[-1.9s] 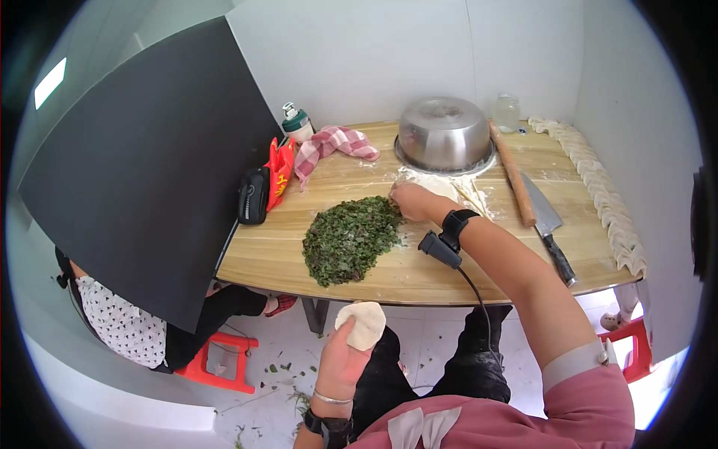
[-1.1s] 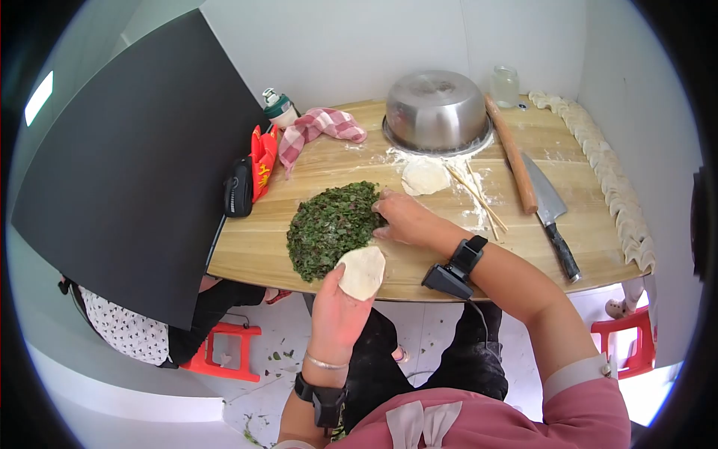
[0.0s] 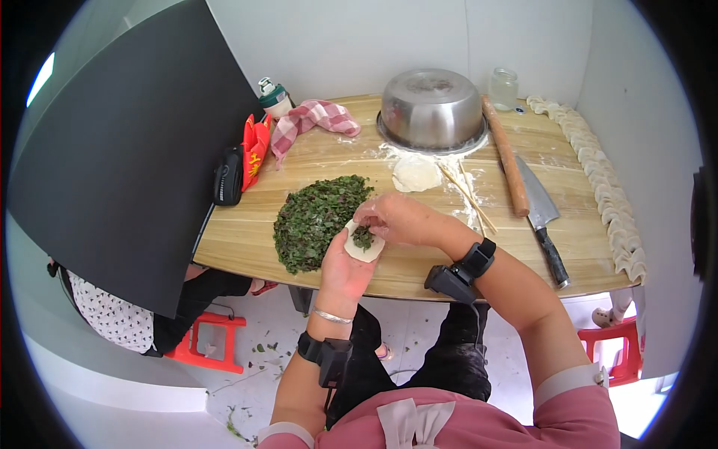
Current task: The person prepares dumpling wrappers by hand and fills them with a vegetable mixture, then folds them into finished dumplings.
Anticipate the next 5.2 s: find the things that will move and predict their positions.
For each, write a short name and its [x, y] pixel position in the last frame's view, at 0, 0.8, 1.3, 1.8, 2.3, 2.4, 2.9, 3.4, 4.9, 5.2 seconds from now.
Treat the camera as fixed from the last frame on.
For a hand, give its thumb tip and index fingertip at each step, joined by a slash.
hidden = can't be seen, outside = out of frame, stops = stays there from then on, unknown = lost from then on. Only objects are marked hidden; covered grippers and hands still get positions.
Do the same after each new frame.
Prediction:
dough wrapper folded into a dumpling: [363, 241] [332, 227] [340, 232] [344, 235] [337, 222] [340, 222] [336, 223] [336, 225] [336, 234] [339, 233]
pinch of chopped green filling: [362, 237] [334, 227] [341, 231] hidden hidden hidden hidden hidden hidden hidden
left hand: [346, 228]/[362, 215] [306, 222]/[331, 203] [349, 232]/[345, 214] [357, 233]/[354, 221] [336, 220]/[335, 212] [338, 222]/[337, 214] [335, 222]/[335, 213] [336, 223]/[335, 216] [347, 235]/[345, 222] [340, 232]/[336, 221]
right hand: [374, 231]/[364, 225] [359, 241]/[357, 232] [357, 222]/[358, 214] [361, 225]/[362, 214] [363, 231]/[373, 216] [361, 232]/[372, 218] [357, 226]/[363, 220] [360, 225]/[364, 220] [358, 234]/[362, 223] [357, 242]/[364, 225]

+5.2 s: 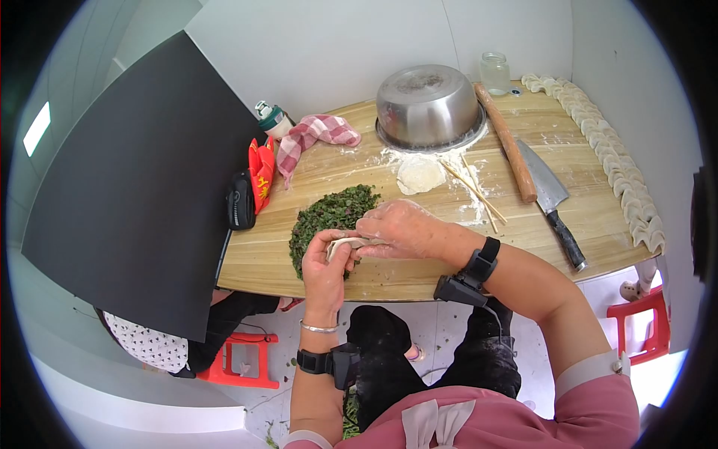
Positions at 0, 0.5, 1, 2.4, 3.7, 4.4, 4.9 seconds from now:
dough wrapper folded into a dumpling: [346, 245] [346, 249] [346, 246] [362, 258] [379, 252] [382, 255] [383, 257]
left hand: [347, 243]/[342, 234] [357, 251]/[352, 240] [351, 248]/[348, 238] [353, 254]/[357, 241] [371, 238]/[381, 233] [377, 238]/[388, 232] [377, 237]/[387, 232]
right hand: [364, 251]/[368, 235] [363, 252]/[370, 239] [365, 253]/[369, 237] [363, 253]/[371, 237] [369, 233]/[379, 227] [370, 227]/[383, 226] [373, 235]/[385, 232]

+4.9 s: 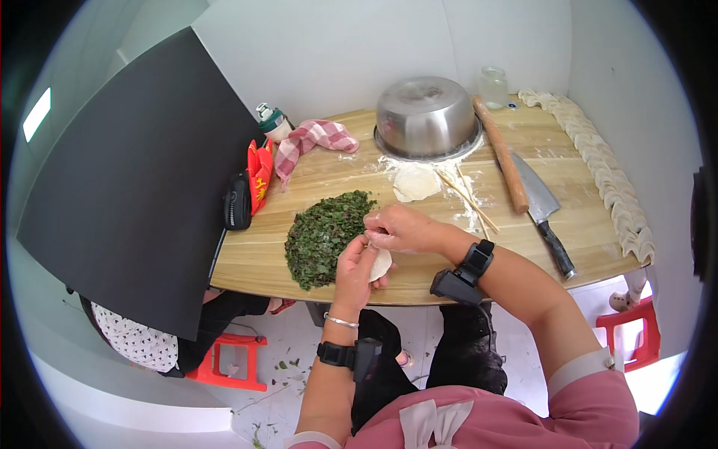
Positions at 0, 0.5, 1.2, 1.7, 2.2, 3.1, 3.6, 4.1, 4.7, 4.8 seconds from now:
dough wrapper folded into a dumpling: [379, 262] [380, 262] [378, 256] [372, 246] [371, 246] [365, 244] [369, 246] [364, 246] [359, 242] [359, 243]
left hand: [374, 241]/[384, 238] [373, 243]/[382, 240] [367, 240]/[379, 235] [363, 240]/[379, 236] [360, 242]/[370, 236] [354, 240]/[362, 235] [359, 241]/[368, 238] [355, 241]/[364, 238] stops

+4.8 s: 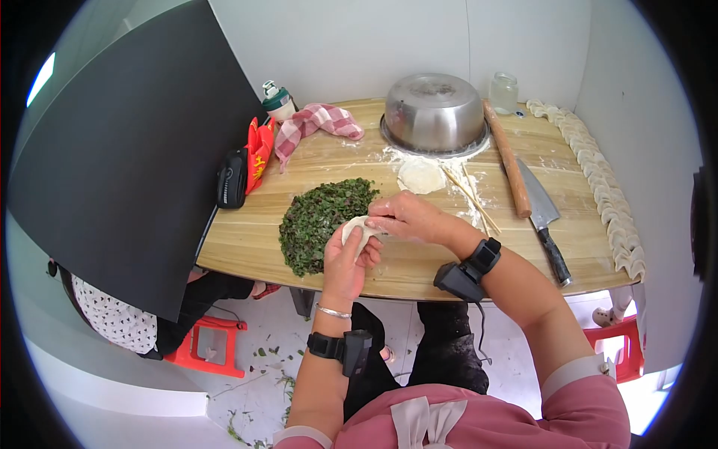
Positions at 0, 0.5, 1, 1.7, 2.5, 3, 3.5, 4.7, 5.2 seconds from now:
dough wrapper folded into a dumpling: [360, 231] [363, 228] [374, 236] [376, 218] [557, 128] [550, 122] [543, 117] stops
left hand: [357, 227]/[367, 224] [370, 233]/[366, 215] [374, 239]/[359, 215] [368, 236]/[359, 229] [383, 252]/[384, 254] unknown
right hand: [371, 222]/[383, 223] [379, 217]/[391, 219] [379, 246]/[369, 226] [381, 223]/[375, 204] [560, 129]/[560, 125] unknown

